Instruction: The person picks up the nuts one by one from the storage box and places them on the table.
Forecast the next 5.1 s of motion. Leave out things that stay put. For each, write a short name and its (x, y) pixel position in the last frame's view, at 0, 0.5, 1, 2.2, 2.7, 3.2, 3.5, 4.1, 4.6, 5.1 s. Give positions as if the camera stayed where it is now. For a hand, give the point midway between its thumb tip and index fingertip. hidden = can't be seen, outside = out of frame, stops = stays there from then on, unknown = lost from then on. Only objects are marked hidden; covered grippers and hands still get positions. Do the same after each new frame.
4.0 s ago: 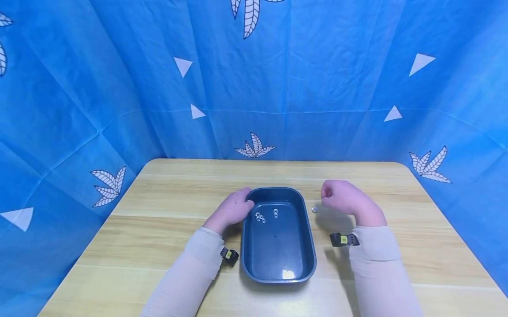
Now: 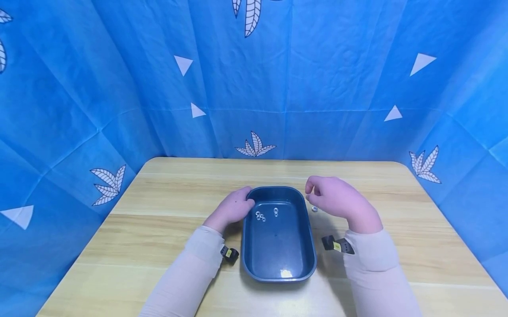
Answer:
small silver hex nut: (264, 219) (264, 219) (264, 219) (264, 219) (264, 219) (264, 219) (264, 219) (264, 220) (269, 226) (273, 231)
right hand: (307, 196) (294, 199) (280, 203) (268, 214) (265, 218) (264, 223) (263, 225) (264, 225) (269, 229) (273, 232)

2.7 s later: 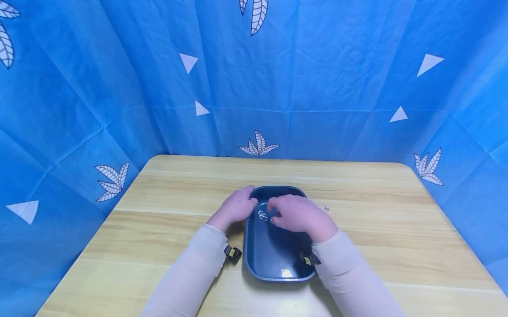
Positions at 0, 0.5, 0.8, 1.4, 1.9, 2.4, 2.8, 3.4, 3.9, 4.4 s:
small silver hex nut: (266, 218) (266, 218) (266, 218) (266, 219) (271, 225) (276, 230) (277, 232) hidden hidden hidden
right hand: (268, 217) (266, 222) (266, 224) (266, 224) (272, 228) (276, 231) (277, 232) stops

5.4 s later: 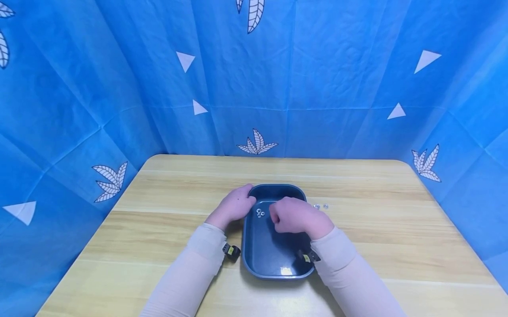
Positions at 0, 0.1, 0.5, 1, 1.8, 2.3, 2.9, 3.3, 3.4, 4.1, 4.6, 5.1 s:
right hand: (276, 224) (275, 224) (278, 221) (282, 216) (296, 207) (307, 201) (317, 199) (326, 199) (327, 200) (334, 203) (330, 206) (331, 208)

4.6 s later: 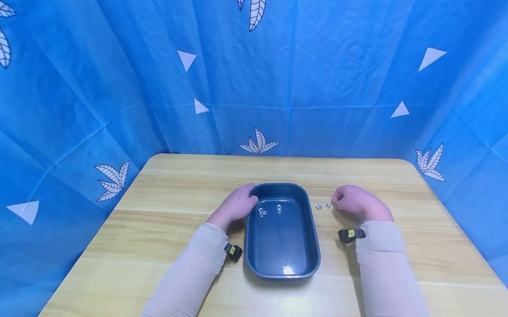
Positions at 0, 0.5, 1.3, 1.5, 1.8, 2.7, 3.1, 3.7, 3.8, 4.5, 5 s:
right hand: (332, 206) (333, 207) (331, 203) (331, 200) (328, 197) (312, 196) (305, 198) (282, 205) (280, 207) (274, 213) (275, 214)

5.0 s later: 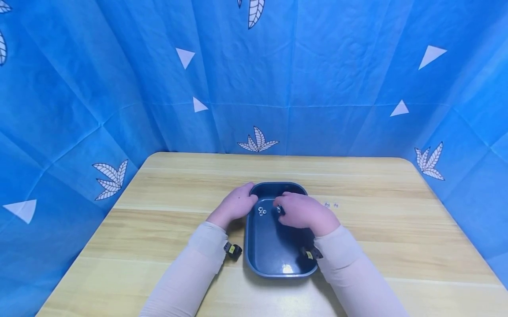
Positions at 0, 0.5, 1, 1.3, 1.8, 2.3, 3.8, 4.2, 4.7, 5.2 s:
small silver hex nut: (279, 207) (276, 208) (272, 213) (274, 218) (279, 222) (280, 224) hidden hidden hidden hidden
right hand: (274, 213) (273, 214) (271, 218) (271, 220) (277, 223) (279, 223) (280, 217) (286, 213) (295, 207) (304, 203)

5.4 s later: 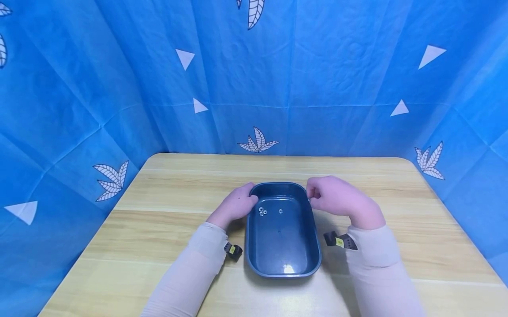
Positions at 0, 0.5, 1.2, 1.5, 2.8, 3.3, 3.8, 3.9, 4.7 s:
right hand: (311, 200) (336, 194) (342, 201) (342, 205) (340, 207) (341, 207) (338, 202) (338, 200) (324, 196)

